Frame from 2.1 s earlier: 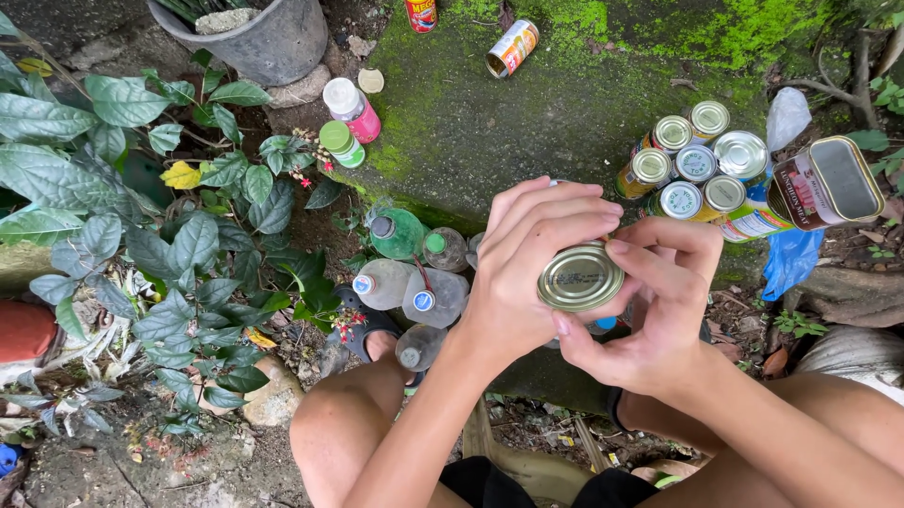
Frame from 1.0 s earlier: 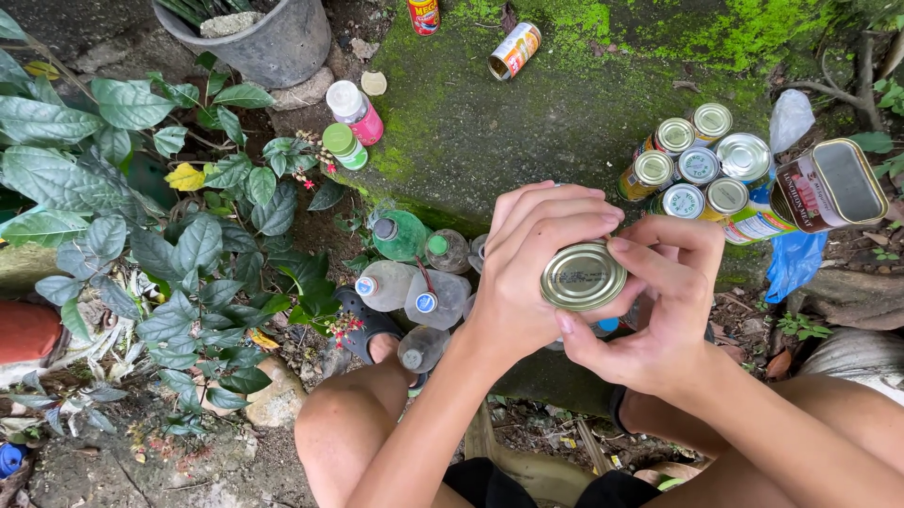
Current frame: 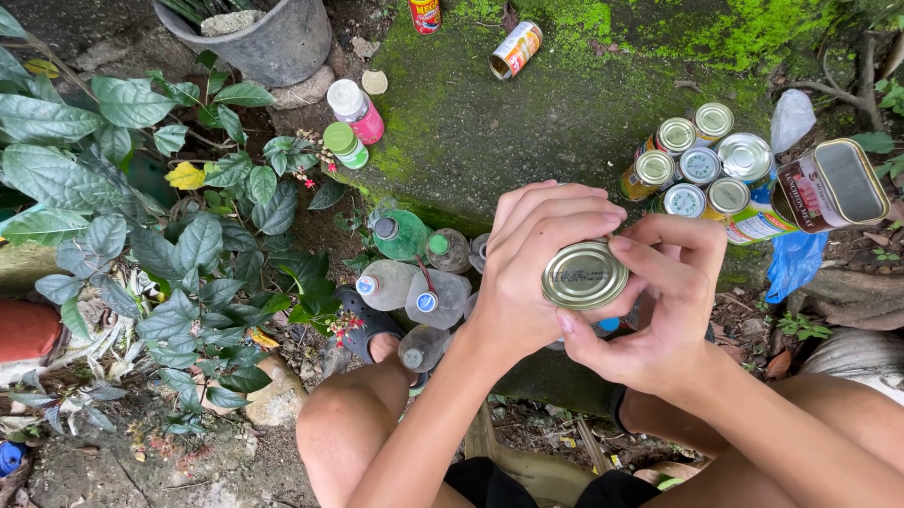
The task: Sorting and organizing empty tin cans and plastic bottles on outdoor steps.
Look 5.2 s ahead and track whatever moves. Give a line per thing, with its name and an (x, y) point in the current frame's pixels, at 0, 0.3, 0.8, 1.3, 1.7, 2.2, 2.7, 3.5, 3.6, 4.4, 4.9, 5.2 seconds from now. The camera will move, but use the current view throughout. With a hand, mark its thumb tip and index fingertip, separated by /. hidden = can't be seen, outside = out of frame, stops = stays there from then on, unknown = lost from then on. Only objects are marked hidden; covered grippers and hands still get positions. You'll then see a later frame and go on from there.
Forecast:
right hand: (565, 306)/(631, 246) (563, 305)/(629, 243) (566, 302)/(633, 238) (563, 291)/(626, 227) (558, 290)/(630, 229) (554, 289)/(630, 233) (555, 287)/(630, 231) (550, 302)/(641, 245) (550, 302)/(642, 245) (549, 297)/(640, 243) stops

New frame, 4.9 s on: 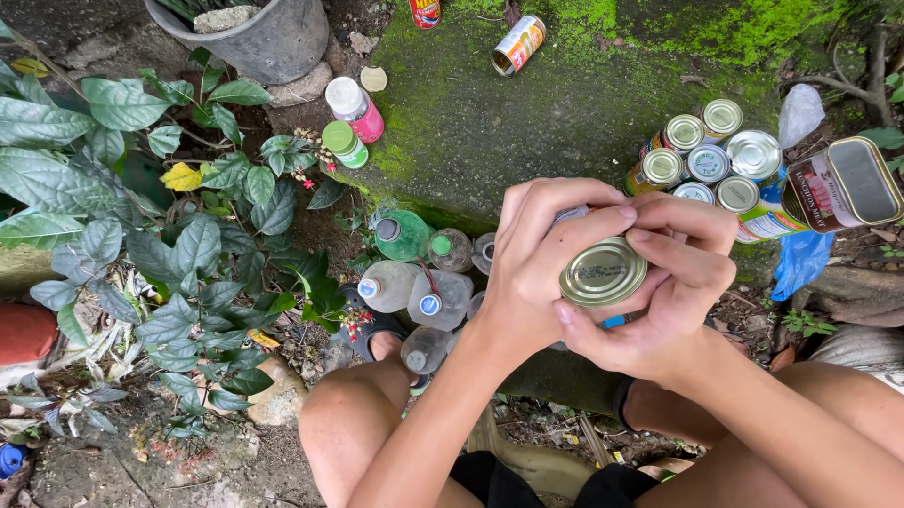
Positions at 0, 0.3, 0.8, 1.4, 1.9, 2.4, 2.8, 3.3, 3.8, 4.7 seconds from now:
red-orange labeled tin can with gold end: (602, 271) (603, 270) (606, 270) (604, 269) (603, 269) (599, 263) (604, 264) (582, 204) (686, 89) (624, 141)
left hand: (649, 276)/(627, 215) (652, 277)/(626, 212) (653, 276)/(625, 213) (652, 276)/(626, 210) (652, 276)/(623, 211) (644, 274)/(615, 203) (645, 274)/(618, 203) (618, 227)/(571, 163) (561, 189)/(544, 158) (518, 177)/(504, 170)
right hand: (555, 292)/(650, 240) (555, 292)/(650, 240) (559, 291)/(651, 238) (558, 290)/(653, 237) (558, 290)/(652, 237) (558, 287)/(645, 232) (558, 287)/(647, 231) (566, 253)/(597, 157) (680, 106)/(718, 40) (627, 157)/(640, 110)

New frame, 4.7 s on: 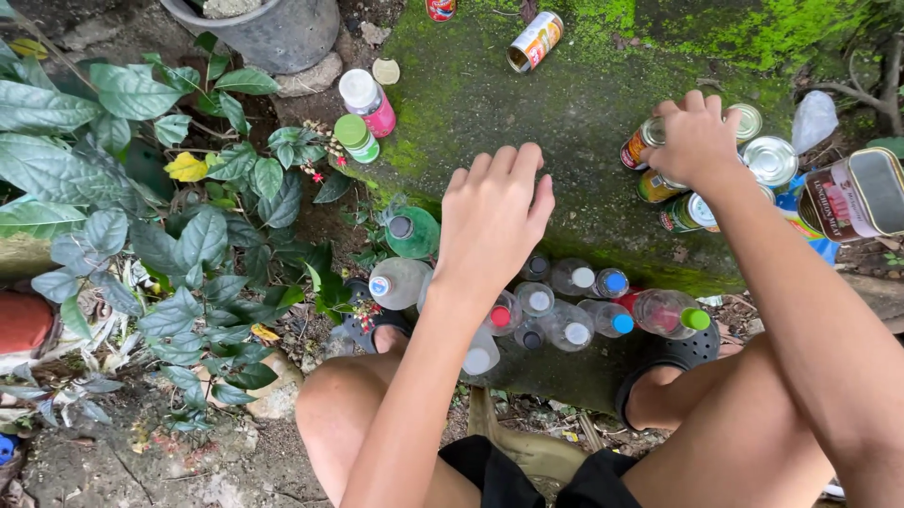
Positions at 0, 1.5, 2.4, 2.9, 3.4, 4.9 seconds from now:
red-orange labeled tin can with gold end: (644, 144) (663, 141) stops
orange and white 555 tuna can: (535, 41) (436, 69) outside (895, 339) outside hidden
left hand: (545, 182)/(531, 173) (575, 260)/(546, 223) (631, 251)/(666, 160) (630, 257)/(653, 196) (654, 293)/(651, 229) (664, 245)/(682, 222)
right hand: (644, 160)/(660, 111) (471, 106)/(474, 52) (629, 253)/(676, 181) (605, 292)/(652, 223) (630, 298)/(672, 218) (724, 261)/(768, 192)

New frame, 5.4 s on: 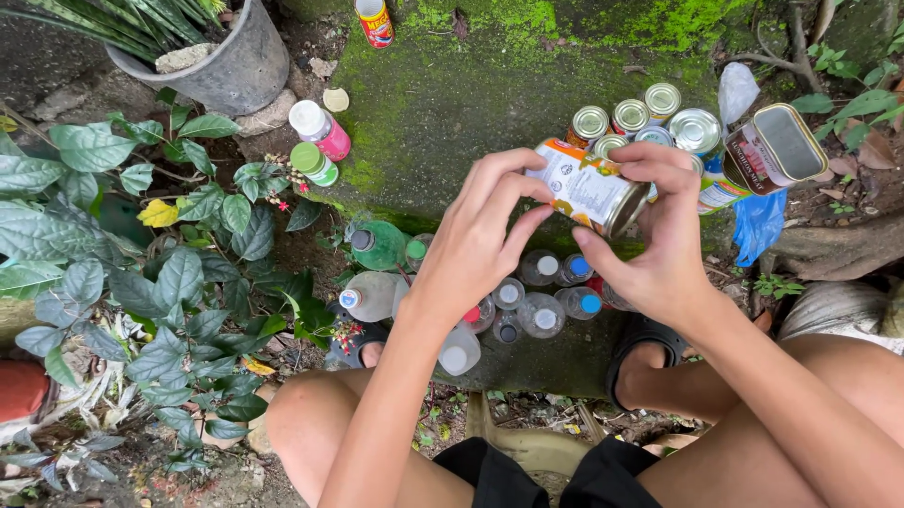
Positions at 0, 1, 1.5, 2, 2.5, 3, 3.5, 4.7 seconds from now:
orange and white 555 tuna can: (586, 188) (543, 200) stops
left hand: (547, 217)/(537, 194) (572, 246)/(550, 153) (574, 255)/(561, 162) (574, 256)/(561, 161) (572, 254)/(559, 161) (568, 254)/(554, 162) (574, 252)/(561, 158) (571, 254)/(553, 157)
right hand: (589, 231)/(630, 169) (586, 225)/(590, 204) (584, 235)/(595, 215) (584, 232)/(594, 212) (578, 234)/(592, 222) (578, 233)/(591, 216) (581, 231)/(602, 208) (586, 225)/(597, 210)

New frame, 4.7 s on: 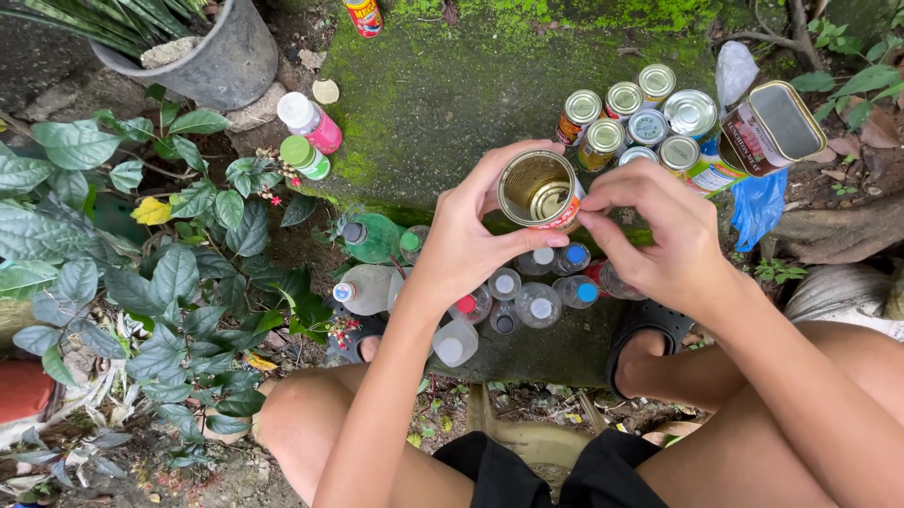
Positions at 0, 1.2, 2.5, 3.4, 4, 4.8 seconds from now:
left hand: (567, 244)/(548, 145) (578, 240)/(555, 141) (570, 225)/(545, 137) (556, 191)/(533, 133) (520, 163)/(524, 132) (533, 169)/(553, 151)
right hand: (583, 215)/(594, 198) (582, 222)/(605, 200) (578, 220)/(593, 208) (568, 216)/(582, 206) (578, 211)/(599, 206) (584, 196)/(603, 178)

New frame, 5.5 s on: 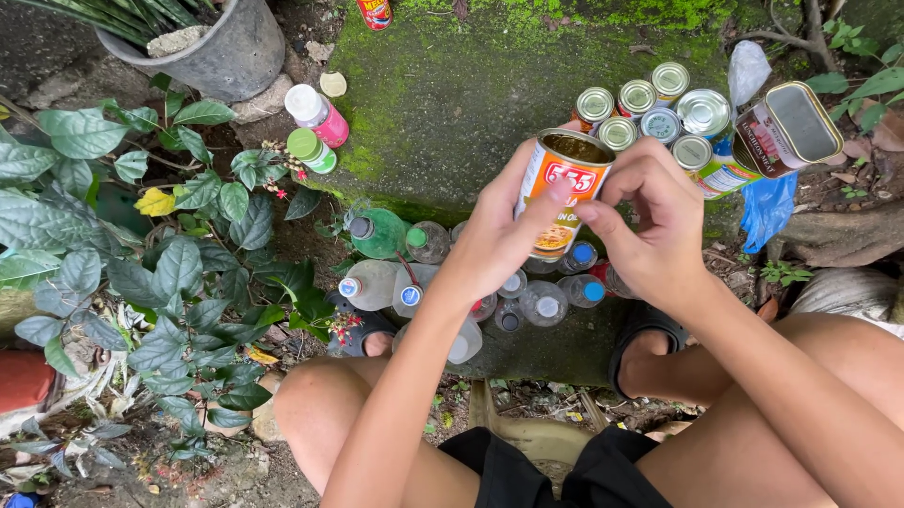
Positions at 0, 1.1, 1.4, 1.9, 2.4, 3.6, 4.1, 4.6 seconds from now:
orange and white 555 tuna can: (562, 195) (554, 181) (565, 181) (538, 199) (515, 235) (452, 63) (451, 81) (677, 46)
left hand: (558, 172)/(575, 143) (498, 145)/(540, 124) (533, 156)/(557, 129) (555, 230)/(539, 164) (494, 229)/(468, 181) (504, 218)/(476, 186) (533, 276)/(520, 226) (521, 264)/(506, 225)
right hand: (576, 207)/(609, 198) (572, 221)/(599, 178) (594, 179)/(607, 149) (570, 180)/(568, 167) (527, 213)/(532, 206) (520, 161)/(521, 143) (472, 101)/(448, 65) (655, 65)/(727, 23)

